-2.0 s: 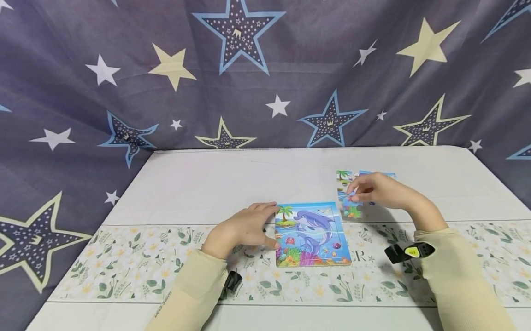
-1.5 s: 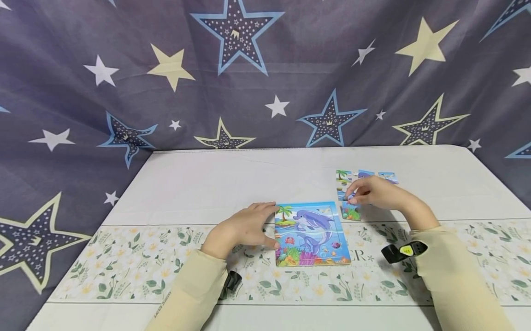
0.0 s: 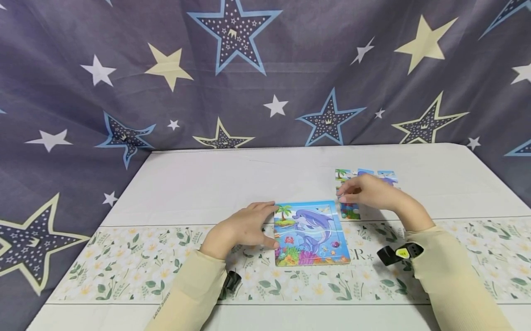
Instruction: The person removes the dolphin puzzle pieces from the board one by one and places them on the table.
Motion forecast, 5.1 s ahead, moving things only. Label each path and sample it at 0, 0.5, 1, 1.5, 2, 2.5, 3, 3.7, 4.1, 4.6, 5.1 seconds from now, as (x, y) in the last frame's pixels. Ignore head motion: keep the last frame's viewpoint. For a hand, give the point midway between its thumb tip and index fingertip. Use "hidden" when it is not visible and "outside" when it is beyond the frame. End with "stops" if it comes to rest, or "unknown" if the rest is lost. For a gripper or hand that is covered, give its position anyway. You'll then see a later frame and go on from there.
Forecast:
puzzle piece with purple coral: (309, 249) (309, 249) (309, 249) (309, 249) (309, 248) (309, 243) (309, 240) (303, 243) (305, 242) (308, 236) (309, 235)
right hand: (332, 197) (319, 206) (309, 218) (299, 234) (298, 245) (299, 248) (300, 248) (295, 245) (297, 241) (295, 233) (298, 231)

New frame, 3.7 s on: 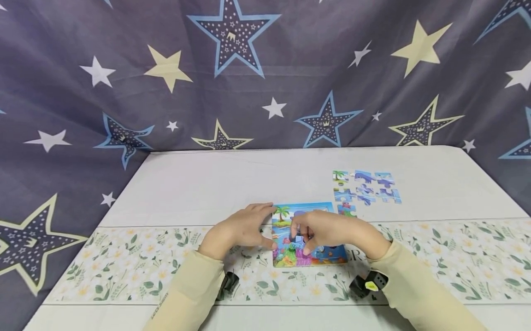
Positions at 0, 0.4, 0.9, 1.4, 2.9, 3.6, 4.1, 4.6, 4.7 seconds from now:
puzzle piece with purple coral: (300, 244) (303, 243) (306, 237) (307, 236) (362, 213) (378, 210) (375, 212) stops
right hand: (293, 245) (295, 242) (293, 234) (295, 232) (349, 208) (367, 206) (362, 208) stops

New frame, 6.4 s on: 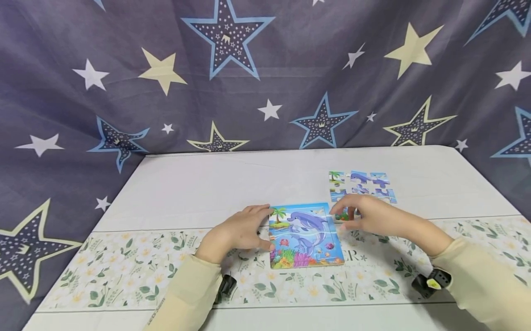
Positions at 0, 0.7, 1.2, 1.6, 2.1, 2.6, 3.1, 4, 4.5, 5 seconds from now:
blue corner puzzle piece with small fish: (328, 249) (328, 249) (326, 249) (327, 249) (326, 247) (326, 246) (326, 244) (336, 233) (350, 223) (365, 212)
right hand: (330, 221) (318, 241) (315, 245) (314, 246) (316, 246) (316, 245) (318, 241) (326, 228) (341, 212) (355, 201)

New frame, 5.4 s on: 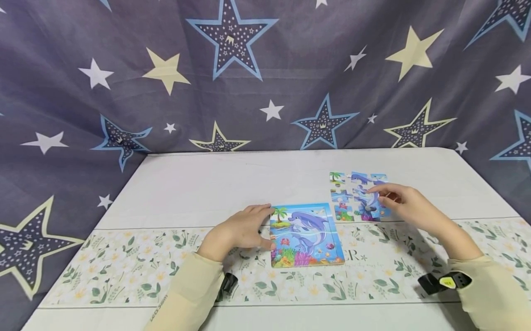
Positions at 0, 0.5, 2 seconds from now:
blue corner puzzle piece with small fish: (378, 206) (391, 204) (397, 211)
right hand: (367, 194) (378, 189) (382, 205)

